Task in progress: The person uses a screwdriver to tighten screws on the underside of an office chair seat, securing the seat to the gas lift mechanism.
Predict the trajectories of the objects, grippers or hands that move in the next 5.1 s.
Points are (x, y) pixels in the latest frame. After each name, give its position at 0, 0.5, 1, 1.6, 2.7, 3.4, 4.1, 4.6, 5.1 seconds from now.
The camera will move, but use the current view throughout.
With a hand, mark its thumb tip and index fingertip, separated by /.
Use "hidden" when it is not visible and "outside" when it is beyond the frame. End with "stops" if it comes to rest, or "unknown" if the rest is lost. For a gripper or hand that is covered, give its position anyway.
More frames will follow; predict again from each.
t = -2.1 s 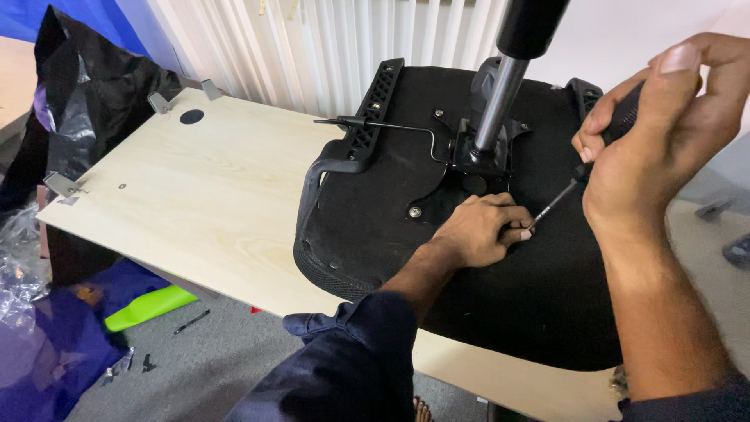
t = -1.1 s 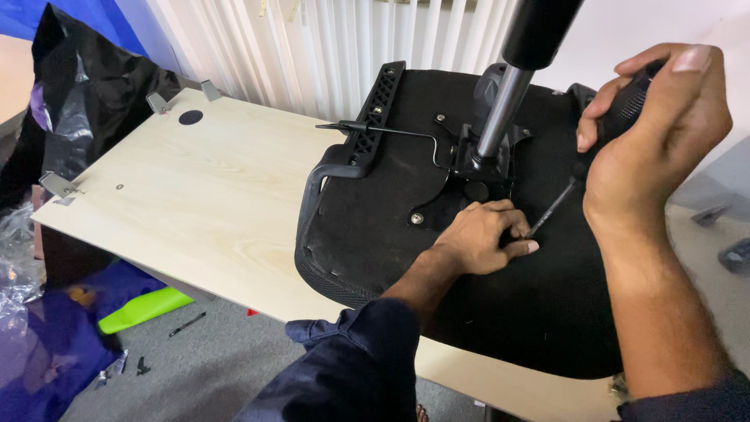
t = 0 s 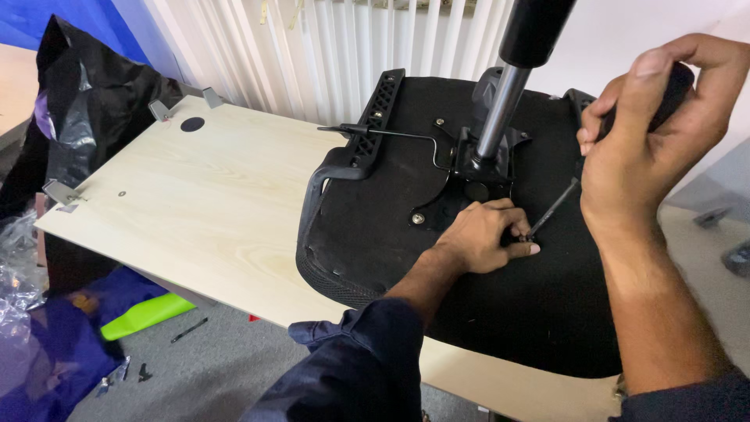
black-handled screwdriver: (584, 168) (591, 167) (601, 162) (606, 167) (589, 170) (609, 169) (620, 167) (622, 169) (617, 156)
right hand: (639, 66)/(641, 70) (642, 86)/(664, 76) (707, 88)/(662, 70) (699, 71)/(695, 73) (656, 73)/(657, 77) (728, 71)/(649, 105) (727, 43)/(676, 89) (727, 48)/(643, 105) outside/(664, 67)

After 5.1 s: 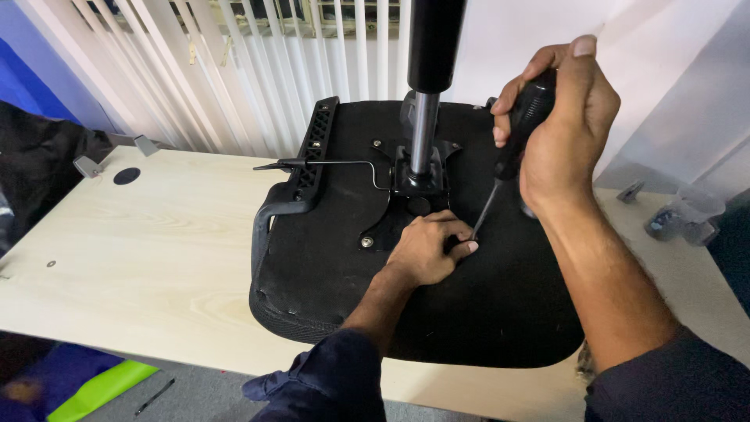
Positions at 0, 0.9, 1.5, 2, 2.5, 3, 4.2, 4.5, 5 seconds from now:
black-handled screwdriver: (507, 163) (492, 159) (488, 165) (484, 163) (484, 162) (485, 162) (487, 171) (486, 169) (495, 168)
left hand: (473, 248)/(470, 241) (457, 254)/(469, 242) (460, 253)/(467, 240) (472, 249)/(467, 241) (469, 247)/(469, 239) (459, 252)/(471, 240) stops
right hand: (587, 44)/(527, 83) (540, 53)/(507, 74) (530, 70)/(496, 86) (498, 60)/(503, 61) (522, 64)/(493, 85) (498, 55)/(512, 65) (506, 62)/(524, 65) (518, 71)/(504, 84) (543, 72)/(509, 103)

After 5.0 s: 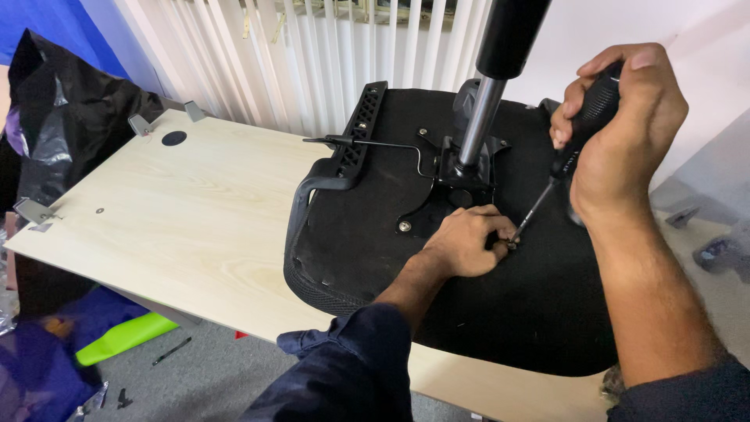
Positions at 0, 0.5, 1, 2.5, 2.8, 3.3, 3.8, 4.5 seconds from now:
right hand: (639, 66)/(591, 97) (616, 71)/(628, 77) (667, 81)/(608, 91) (666, 68)/(594, 94) (634, 56)/(613, 74) (634, 70)/(597, 81) (636, 64)/(619, 83) (677, 69)/(603, 100)

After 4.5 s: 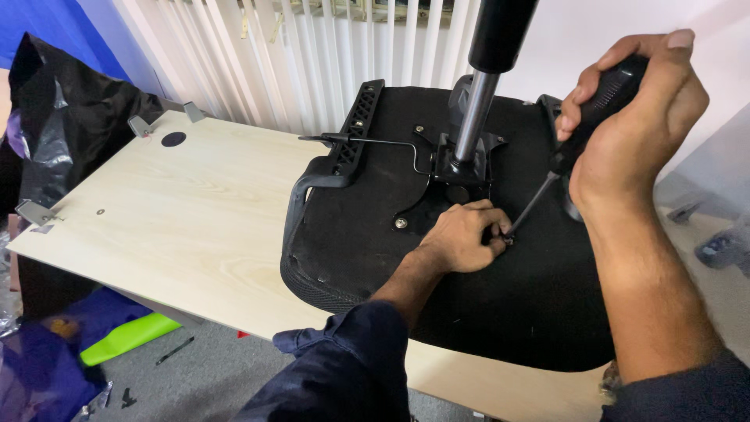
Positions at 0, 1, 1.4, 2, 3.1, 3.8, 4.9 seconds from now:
black-handled screwdriver: (564, 158) (561, 163) (559, 161) (564, 158) (562, 151) (585, 163) (660, 255)
right hand: (673, 57)/(598, 91) (635, 46)/(613, 62) (626, 67)/(596, 68) (615, 56)/(629, 56) (654, 62)/(602, 69) (624, 75)/(637, 88) outside

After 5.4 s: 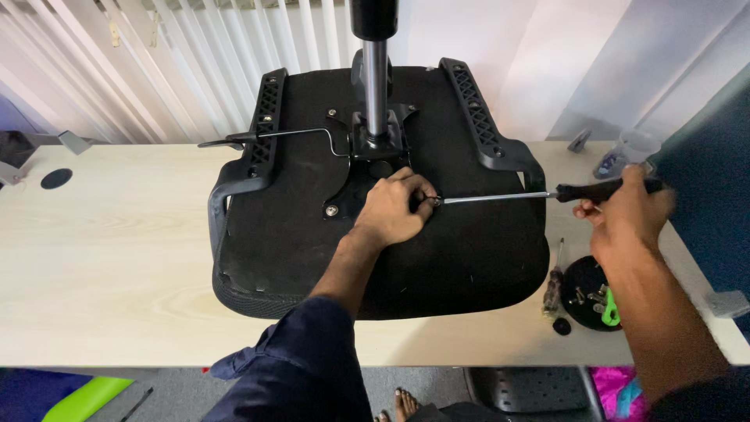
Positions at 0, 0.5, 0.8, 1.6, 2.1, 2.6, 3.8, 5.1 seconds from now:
black-handled screwdriver: (562, 193) (560, 154) (545, 135) (550, 140) (566, 163) (555, 152) (551, 141) (532, 128)
right hand: (628, 168)/(632, 181) (630, 96)/(660, 100) (606, 63)/(637, 56) (611, 73)/(636, 76) (639, 117)/(664, 119) (616, 90)/(646, 90) (611, 82)/(637, 77) (592, 56)/(613, 49)

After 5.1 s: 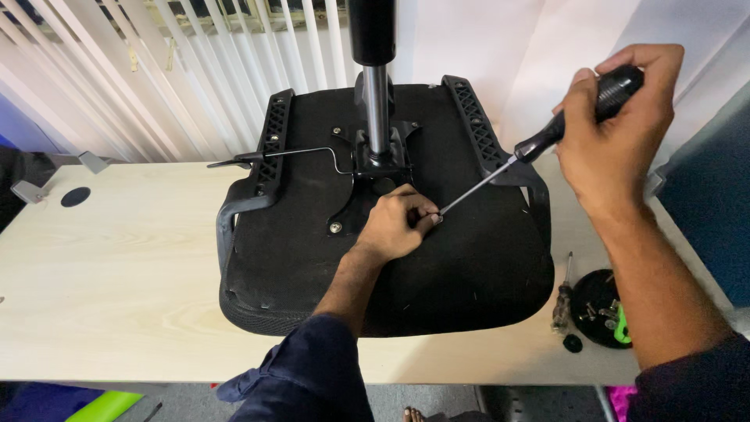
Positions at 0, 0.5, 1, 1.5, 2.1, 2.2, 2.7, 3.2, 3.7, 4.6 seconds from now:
black-handled screwdriver: (531, 148) (472, 134) (468, 125) (451, 127) (433, 128) (433, 128) (436, 128) (441, 127) (442, 127) (430, 132)
left hand: (435, 221)/(435, 215) (430, 220)/(433, 211) (432, 221)/(432, 213) (432, 219)/(430, 211) (431, 219)/(431, 213) (431, 220)/(430, 213) (433, 220)/(430, 213) (433, 220)/(427, 218) (418, 222)/(429, 212) (422, 223)/(429, 216)
right hand: (588, 78)/(608, 72) (485, 58)/(523, 26) (491, 49)/(491, 24) (453, 57)/(459, 34) (420, 59)/(424, 36) (431, 57)/(423, 30) (442, 65)/(446, 36) (457, 47)/(447, 20) (469, 43)/(451, 24) (434, 59)/(438, 40)

